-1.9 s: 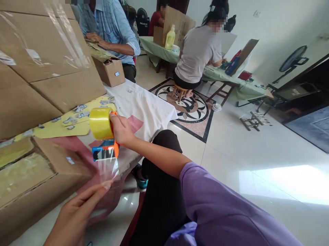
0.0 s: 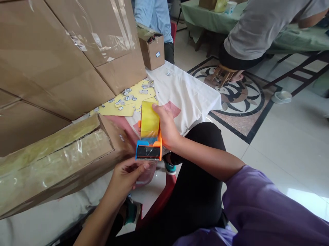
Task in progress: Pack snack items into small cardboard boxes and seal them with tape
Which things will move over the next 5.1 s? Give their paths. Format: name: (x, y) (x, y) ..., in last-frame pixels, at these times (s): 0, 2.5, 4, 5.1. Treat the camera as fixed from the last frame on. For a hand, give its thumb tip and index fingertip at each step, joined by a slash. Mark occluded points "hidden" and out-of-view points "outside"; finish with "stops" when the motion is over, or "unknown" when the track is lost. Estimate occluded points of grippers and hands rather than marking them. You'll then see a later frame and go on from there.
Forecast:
orange and blue tape dispenser with yellow roll: (150, 131) (158, 121) (138, 108) (138, 108)
small taped cardboard box: (62, 163) (62, 163) (62, 163) (57, 173)
strip of clear tape: (147, 167) (142, 163) (34, 188) hidden
left hand: (150, 163)/(149, 164) (142, 157)/(145, 162) (30, 213)/(29, 214) outside
right hand: (153, 103)/(146, 113) (179, 84)/(159, 97) (29, 178)/(64, 172) unknown

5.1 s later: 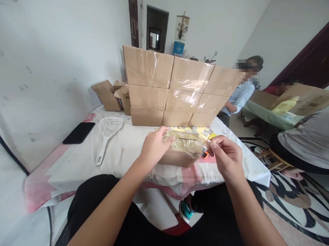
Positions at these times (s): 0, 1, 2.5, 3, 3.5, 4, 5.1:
orange and blue tape dispenser with yellow roll: (210, 144) (210, 144) (210, 144) (210, 144) (210, 144) (210, 144) (212, 138)
strip of clear tape: (198, 143) (185, 140) hidden hidden hidden hidden hidden
left hand: (174, 138)/(171, 131) (183, 154)/(185, 154) (181, 152)/(186, 152) (187, 151)/(188, 150) (184, 154)/(186, 151) (184, 154)/(186, 152) (183, 157)/(185, 153)
right hand: (209, 144)/(209, 148) (187, 135)/(187, 137) (213, 129)/(214, 131) (215, 131)/(211, 132) (218, 127)/(209, 128) (201, 130)/(200, 135) (211, 141)/(211, 139)

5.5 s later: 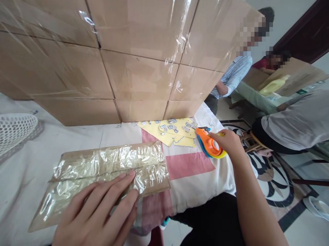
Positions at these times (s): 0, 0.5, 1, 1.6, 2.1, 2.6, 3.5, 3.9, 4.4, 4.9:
right hand: (209, 133)/(216, 137) (190, 128)/(189, 124) (182, 132)/(179, 131) (179, 129)/(176, 130) (178, 126)/(176, 127) (180, 122)/(179, 126) (175, 129)/(172, 127) (171, 129)/(169, 125) (164, 132)/(161, 127) (164, 133)/(160, 129)

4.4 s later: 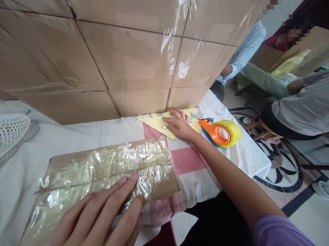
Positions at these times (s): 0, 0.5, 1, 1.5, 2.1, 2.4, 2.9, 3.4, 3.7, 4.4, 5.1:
small taped cardboard box: (105, 186) (105, 186) (105, 186) (105, 186) (105, 186) (105, 186) (114, 175) (119, 172) stops
small cartoon sticker: hidden hidden hidden (175, 114) (176, 116) (187, 127) (170, 167) (160, 171) (161, 174) (163, 177) (161, 171)
yellow sticker sheet: (167, 122) (167, 122) (167, 122) (176, 119) stops
left hand: (136, 203)/(137, 199) (136, 207)/(139, 200) (134, 209)/(139, 200) (137, 203)/(141, 198) (137, 204)/(142, 196) (135, 205)/(139, 201) (113, 193)/(115, 195) (117, 190)/(118, 193) (117, 192)/(119, 192) (121, 195)/(121, 194) (122, 196)/(121, 194)
right hand: (168, 125)/(164, 120) (168, 126)/(163, 122) (168, 127)/(162, 123) (175, 115)/(171, 112) (180, 120)/(173, 116) (192, 129)/(182, 125) (170, 167)/(169, 167) (167, 168)/(163, 169) (168, 171)/(163, 172) (169, 172)/(163, 177) (164, 171)/(162, 169)

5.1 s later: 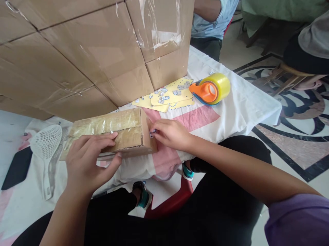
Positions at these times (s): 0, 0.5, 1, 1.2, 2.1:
right hand: (154, 134)/(152, 133) (153, 135)/(149, 133) (150, 139)/(152, 131) (150, 139)/(152, 132) (164, 140)/(162, 141)

